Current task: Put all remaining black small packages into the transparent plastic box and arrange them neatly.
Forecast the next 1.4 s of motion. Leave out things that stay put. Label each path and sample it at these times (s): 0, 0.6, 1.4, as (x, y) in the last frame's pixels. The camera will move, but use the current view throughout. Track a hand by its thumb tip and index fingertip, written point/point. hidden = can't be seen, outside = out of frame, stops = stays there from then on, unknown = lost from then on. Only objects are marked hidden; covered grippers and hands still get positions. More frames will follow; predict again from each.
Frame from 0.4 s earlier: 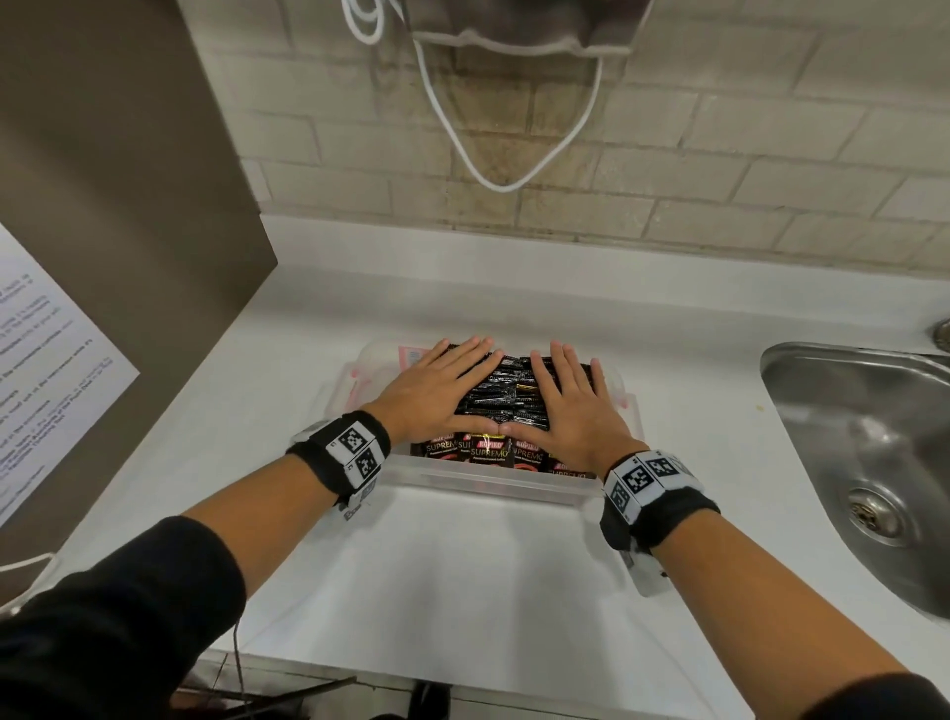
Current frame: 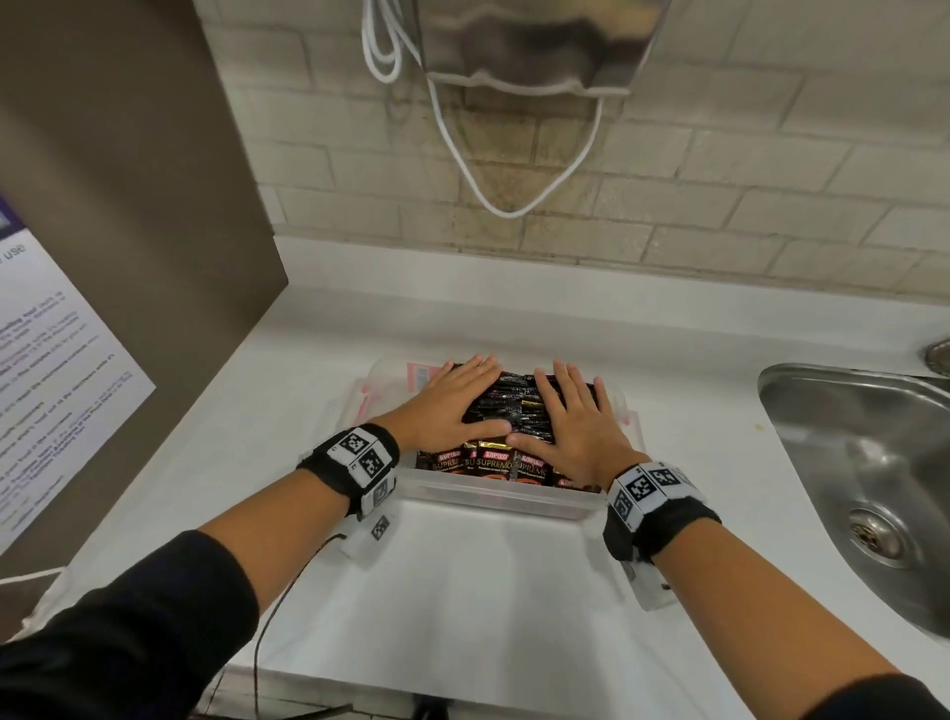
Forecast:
left hand: (507, 423)/(501, 363) (455, 367)/(457, 392) (461, 368)/(467, 388)
right hand: (511, 435)/(538, 369) (507, 447)/(536, 374) (511, 467)/(542, 379)

